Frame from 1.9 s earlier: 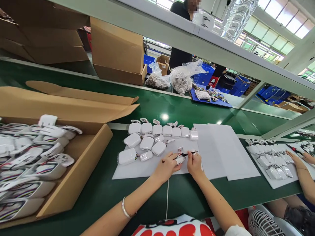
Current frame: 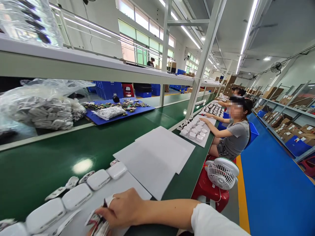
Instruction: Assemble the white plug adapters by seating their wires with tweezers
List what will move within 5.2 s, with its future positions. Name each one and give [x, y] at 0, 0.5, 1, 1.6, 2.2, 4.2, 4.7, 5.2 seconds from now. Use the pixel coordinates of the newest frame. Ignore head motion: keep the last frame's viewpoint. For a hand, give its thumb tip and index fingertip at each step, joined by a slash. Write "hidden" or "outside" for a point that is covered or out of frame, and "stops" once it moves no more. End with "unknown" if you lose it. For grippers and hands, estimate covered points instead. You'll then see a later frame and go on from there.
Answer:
black tweezers: [104, 208] [110, 207] [116, 198] [109, 206] [109, 206] hidden hidden hidden
white plug adapter with wires: [100, 226] [98, 235] [105, 232] outside [100, 233] hidden hidden hidden
right hand: [86, 222]/[115, 214] [96, 215]/[113, 213] [112, 198]/[120, 206] [102, 210]/[114, 215] [102, 210]/[116, 211] unknown

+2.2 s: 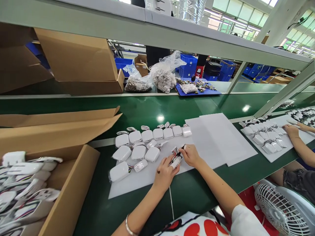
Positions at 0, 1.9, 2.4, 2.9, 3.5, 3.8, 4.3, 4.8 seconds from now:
black tweezers: [182, 150] hidden hidden hidden [198, 149] stops
white plug adapter with wires: [176, 161] [44, 168] [51, 171] [54, 174] [54, 174] [54, 174] [54, 174] hidden
left hand: [177, 163]/[178, 161] [47, 179]/[46, 153] [68, 175]/[59, 171] [11, 200]/[17, 196] [3, 201]/[6, 201] [44, 184]/[32, 191] [63, 172]/[54, 168] [58, 182]/[47, 181]

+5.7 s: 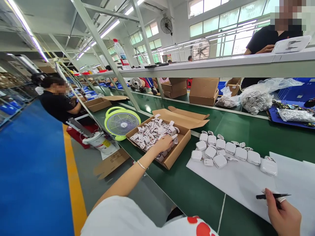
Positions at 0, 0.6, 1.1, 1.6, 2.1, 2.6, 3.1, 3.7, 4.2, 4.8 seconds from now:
black tweezers: [272, 196] [271, 196] [269, 195] [265, 195] [268, 195] [267, 195] [269, 194] [258, 186] [251, 181] [263, 186]
white plug adapter with wires: [220, 161] [220, 161] [220, 161] [220, 161] [220, 161] [220, 161] [220, 161] [220, 160] [223, 168] [235, 177]
left hand: [171, 142]/[173, 141] [165, 140]/[168, 139] [175, 139]/[173, 137] [169, 136]/[166, 137] [173, 138]/[169, 141] [176, 142]/[173, 141] [174, 144]/[176, 138] [199, 156]/[201, 145] [226, 176]/[229, 165] [235, 184]/[236, 169]

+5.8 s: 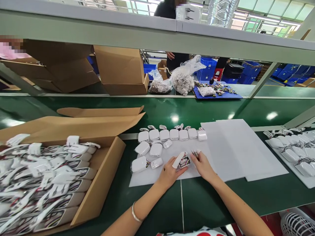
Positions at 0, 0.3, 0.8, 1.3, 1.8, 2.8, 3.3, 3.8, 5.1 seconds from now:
black tweezers: [196, 155] [196, 155] [197, 160] [202, 154] [197, 156] [195, 155] [194, 157] [193, 154] [196, 156]
left hand: [186, 167]/[185, 154] [187, 168]/[186, 155] [186, 166]/[188, 158] [186, 166]/[188, 162] [187, 166]/[188, 163] [187, 165]/[187, 165] [187, 166]/[187, 165] [187, 165]/[189, 163] [187, 166]/[189, 164]
right hand: [191, 155]/[192, 158] [186, 160]/[188, 157] [188, 155]/[188, 158] [202, 145]/[198, 149] [198, 154]/[194, 157] [193, 155]/[189, 157] [193, 157]/[189, 158] [194, 153]/[191, 155] [198, 152]/[195, 156]

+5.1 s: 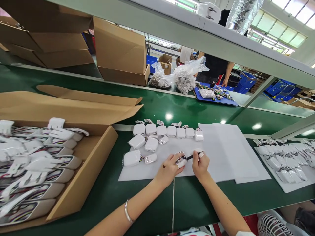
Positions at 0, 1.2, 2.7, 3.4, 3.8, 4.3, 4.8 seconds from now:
right hand: [197, 152]/[193, 154] [197, 152]/[192, 153] [192, 151]/[188, 155] [189, 155]/[185, 158] [199, 148]/[195, 156] [192, 150]/[190, 158] [191, 151]/[189, 158]

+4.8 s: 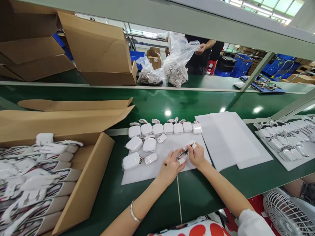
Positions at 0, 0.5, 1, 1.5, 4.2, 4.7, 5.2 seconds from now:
black tweezers: [188, 149] [190, 150] [188, 151] [188, 153] [212, 158] [207, 158] [187, 163]
white plug adapter with wires: [183, 158] [181, 159] [181, 161] [181, 162] [59, 150] stops
white plug adapter with wires: [131, 161] [131, 161] [131, 161] [131, 161] [131, 161] [132, 161] [150, 153]
left hand: [184, 160]/[185, 160] [184, 160]/[187, 157] [184, 160]/[186, 159] [184, 162]/[186, 161] [95, 144]/[89, 143] [131, 169]/[143, 160] [155, 157]/[148, 146]
right hand: [188, 146]/[188, 153] [189, 147]/[188, 153] [189, 148]/[188, 155] [188, 150]/[187, 156] [215, 155]/[205, 156] [209, 154]/[201, 156] [185, 153]/[184, 162]

